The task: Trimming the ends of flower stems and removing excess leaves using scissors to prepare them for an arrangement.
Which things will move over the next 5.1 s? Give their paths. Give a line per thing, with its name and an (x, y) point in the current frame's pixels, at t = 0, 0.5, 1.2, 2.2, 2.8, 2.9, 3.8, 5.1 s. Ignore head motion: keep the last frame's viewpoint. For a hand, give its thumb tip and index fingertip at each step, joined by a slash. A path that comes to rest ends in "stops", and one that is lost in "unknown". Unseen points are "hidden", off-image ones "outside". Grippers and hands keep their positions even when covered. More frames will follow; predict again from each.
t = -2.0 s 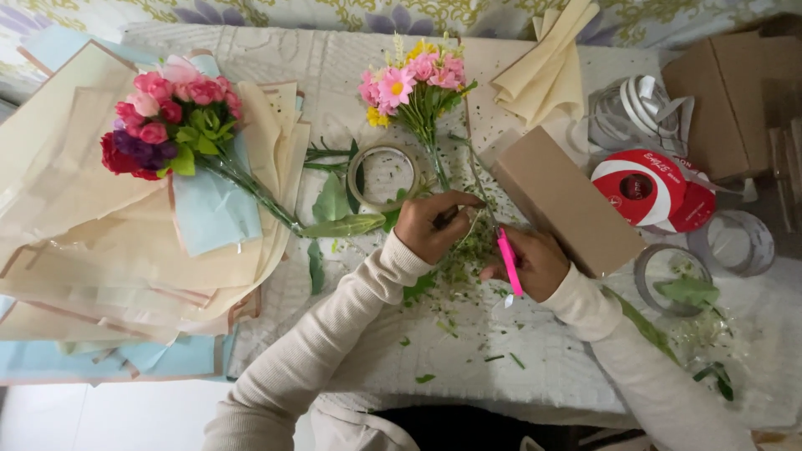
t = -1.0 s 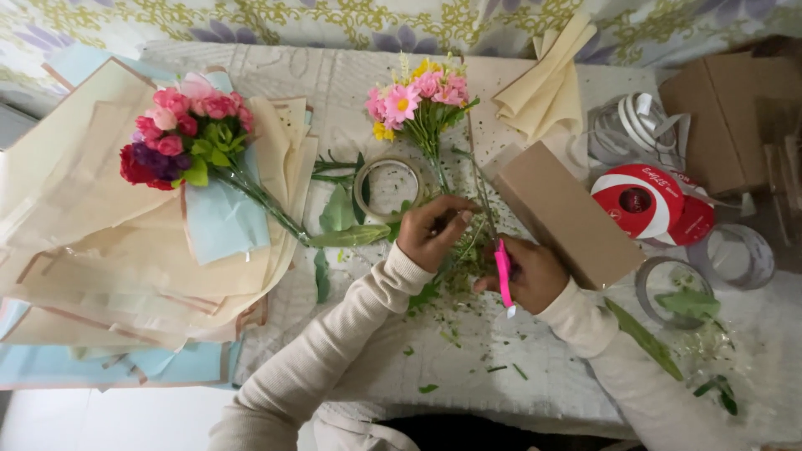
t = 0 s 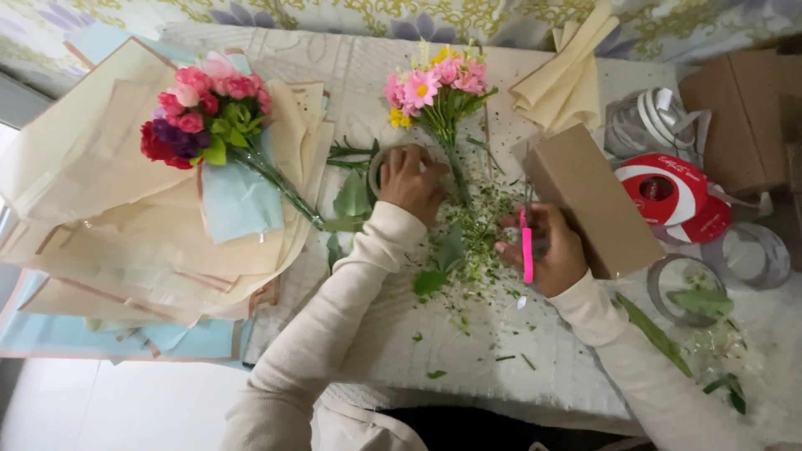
pink-handled scissors: (526, 231) (526, 229) (513, 243) (504, 242) (501, 241) (503, 240) (506, 240) (525, 229)
thin flower stem with white blossom: (421, 170) (417, 169) (476, 187) (474, 180) (459, 168) (457, 166) (448, 176) (483, 183)
left hand: (438, 188)/(440, 176) (443, 162)/(441, 160) (480, 200)/(475, 179) (479, 190)/(457, 176) (461, 177)/(445, 163) (458, 175)/(442, 160) (452, 169)/(445, 165) (469, 187)/(471, 180)
right hand: (494, 247)/(520, 212) (496, 247)/(520, 214) (490, 259)/(508, 228) (477, 270)/(488, 241) (481, 268)/(501, 245) (480, 265)/(501, 247) (496, 254)/(512, 243) (496, 254)/(515, 229)

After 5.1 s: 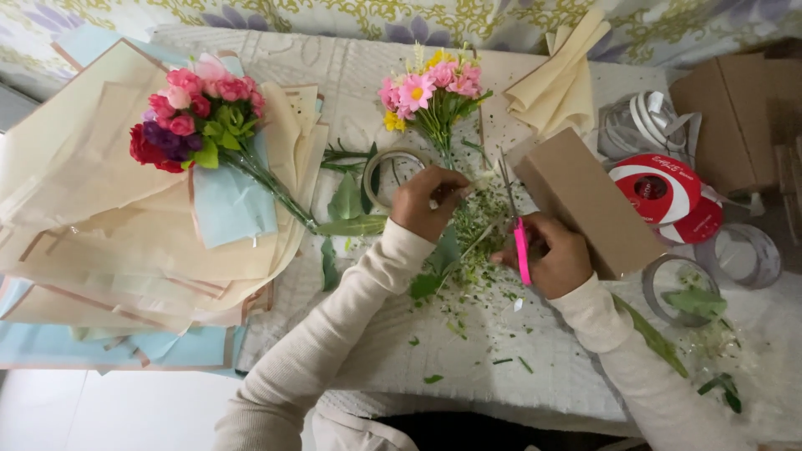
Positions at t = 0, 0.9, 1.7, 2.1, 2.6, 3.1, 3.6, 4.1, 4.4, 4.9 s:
pink-handled scissors: (519, 229) (505, 240) (508, 234) (512, 231) (516, 233) (513, 230) (514, 232) (511, 230) (512, 231) (521, 227)
thin flower stem with white blossom: (476, 184) (462, 169) (461, 166) (468, 175) (471, 176) (477, 183) (478, 187) (474, 185) (477, 182) (478, 194)
left hand: (463, 188)/(465, 182) (461, 182)/(457, 174) (456, 177)/(462, 181) (461, 186)/(465, 191) (463, 187)/(466, 185) (471, 202)/(474, 197) (478, 205)/(480, 201) (474, 199)/(478, 195) (470, 195)/(473, 191) (469, 193)/(477, 193)
right hand: (490, 255)/(509, 230) (481, 270)/(498, 253) (485, 256)/(506, 239) (493, 254)/(510, 236) (507, 238)/(518, 237) (512, 236)/(516, 233) (523, 238)/(517, 233) (527, 250)/(511, 231) (526, 249)/(514, 231) (503, 243)/(523, 231)

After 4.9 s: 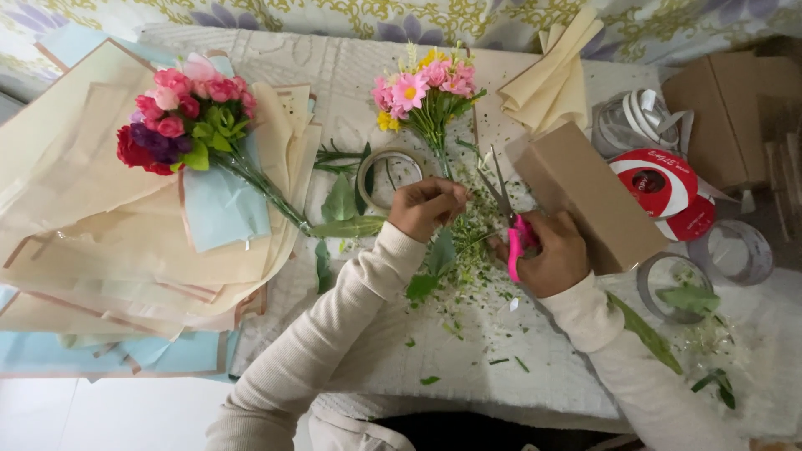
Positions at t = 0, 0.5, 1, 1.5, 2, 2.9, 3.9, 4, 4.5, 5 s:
pink-handled scissors: (514, 225) (511, 229) (513, 232) (513, 231) (514, 229) (511, 232) (511, 231) (512, 231) (518, 243) (527, 213)
thin flower stem with white blossom: (471, 193) (476, 198) (473, 198) (459, 189) (464, 198) (467, 196) (451, 193) (447, 191) (391, 178) (386, 174)
left hand: (462, 192)/(469, 192) (464, 201)/(471, 202) (461, 203)/(467, 205) (446, 195)/(456, 195) (453, 203)/(458, 197) (462, 204)/(466, 198) (437, 187)/(438, 185) (433, 185)/(434, 182) (397, 179)/(395, 177) (449, 174)/(458, 176)
right hand: (496, 242)/(516, 230) (503, 239)/(515, 231) (498, 240)/(512, 233) (498, 245)/(516, 235) (509, 240)/(518, 230) (514, 235)/(515, 224) (530, 250)/(520, 232) (528, 251)/(517, 230) (500, 271)/(509, 254) (504, 245)/(510, 229)

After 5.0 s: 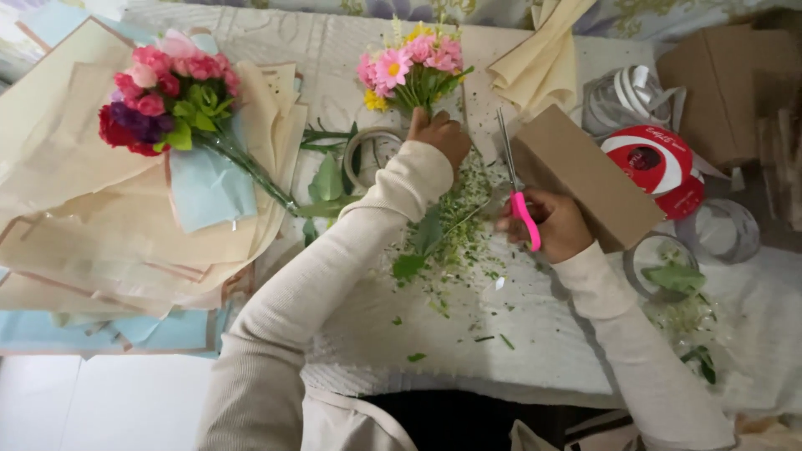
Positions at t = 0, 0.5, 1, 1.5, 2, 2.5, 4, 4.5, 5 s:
pink-handled scissors: (518, 195) (521, 198) (520, 200) (521, 199) (520, 199) (522, 200) (521, 168) (520, 180) (521, 184)
left hand: (441, 157)/(450, 159) (447, 155)/(453, 144) (447, 166)/(443, 178) (448, 154)/(447, 166) (449, 166)/(452, 167) (454, 174)/(456, 167) (474, 184)/(471, 181) (480, 193)/(477, 190) (482, 198)/(480, 195)
right hand: (494, 229)/(501, 212) (496, 224)/(506, 213) (495, 228)/(504, 215) (496, 228)/(506, 217) (494, 228)/(504, 214) (495, 228)/(505, 213) (487, 195)/(501, 168) (483, 204)/(499, 179) (486, 203)/(506, 180)

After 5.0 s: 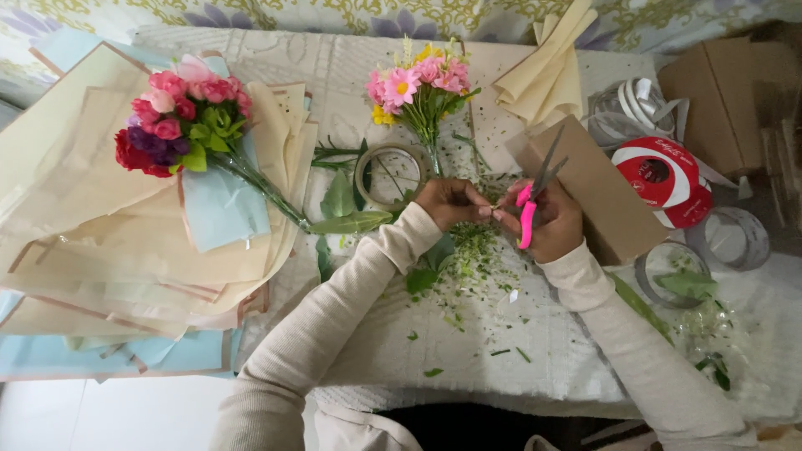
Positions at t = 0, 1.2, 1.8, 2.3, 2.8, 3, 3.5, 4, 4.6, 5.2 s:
pink-handled scissors: (530, 195) (530, 196) (540, 191) (550, 191) (547, 207) (538, 211) (546, 204) (541, 195) (553, 190) (532, 201)
left hand: (491, 210)/(489, 206) (481, 189)/(489, 195) (493, 203)/(496, 198) (491, 198)/(495, 197) (495, 208)/(496, 209) (495, 209)/(498, 214) (495, 211)/(499, 209) (494, 212)/(497, 205) (491, 203)/(491, 195) (493, 198)/(494, 196)
right hand: (495, 215)/(514, 192) (497, 212)/(517, 193) (500, 211)/(517, 191) (509, 207)/(529, 187) (502, 208)/(525, 194) (503, 212)/(518, 199) (513, 208)/(525, 191) (502, 213)/(520, 191) (510, 204)/(535, 180) (498, 213)/(517, 192)

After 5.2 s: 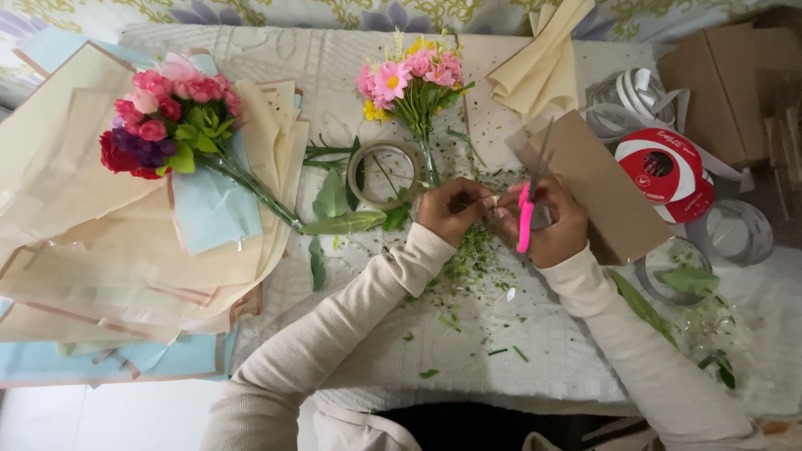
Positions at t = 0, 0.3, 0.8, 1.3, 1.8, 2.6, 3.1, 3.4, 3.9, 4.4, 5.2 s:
pink-handled scissors: (529, 198) (533, 194) (524, 201) (506, 224) (556, 185) (547, 194) (539, 196) (533, 200) (512, 220) (510, 222) (498, 212)
small white flower bud: (495, 200) (498, 204) (483, 189) (479, 198) (503, 206) (503, 206) (500, 211) (496, 207) (493, 207) (487, 206) (476, 186)
left hand: (490, 196)/(491, 193) (491, 198)/(492, 196) (479, 186)/(479, 184) (478, 186)/(479, 185) (500, 204)/(499, 200) (498, 208)/(498, 198) (498, 213)/(498, 203) (490, 204)/(491, 201) (485, 204)/(487, 203) (489, 204)/(492, 200) (477, 178)/(479, 173)
right hand: (495, 211)/(514, 189) (499, 208)/(518, 188) (497, 226)/(517, 195) (497, 237)/(501, 210) (514, 207)/(531, 186) (506, 208)/(530, 189) (500, 212)/(522, 191) (496, 211)/(519, 196) (495, 219)/(510, 200) (501, 217)/(503, 205) (468, 246)/(499, 203)

